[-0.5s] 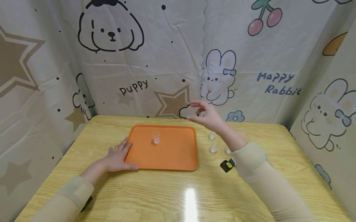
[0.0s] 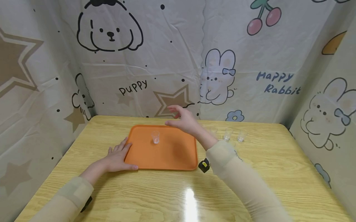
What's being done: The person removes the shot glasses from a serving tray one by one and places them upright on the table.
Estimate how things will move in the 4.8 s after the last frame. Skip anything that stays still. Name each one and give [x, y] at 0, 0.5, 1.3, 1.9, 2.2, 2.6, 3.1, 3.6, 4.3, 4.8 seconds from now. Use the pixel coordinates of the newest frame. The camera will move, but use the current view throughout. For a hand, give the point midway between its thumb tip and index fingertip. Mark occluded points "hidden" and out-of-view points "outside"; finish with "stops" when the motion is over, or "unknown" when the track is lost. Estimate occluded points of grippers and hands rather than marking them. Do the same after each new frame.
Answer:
clear shot glass: [156, 138] [156, 138] [156, 137] [163, 134] [171, 129] [188, 121] [219, 119] [242, 129] [245, 145] hidden
right hand: [166, 115] [157, 127] [155, 134] [162, 130] [169, 125] [187, 117] [218, 116] [241, 125] [244, 140] unknown

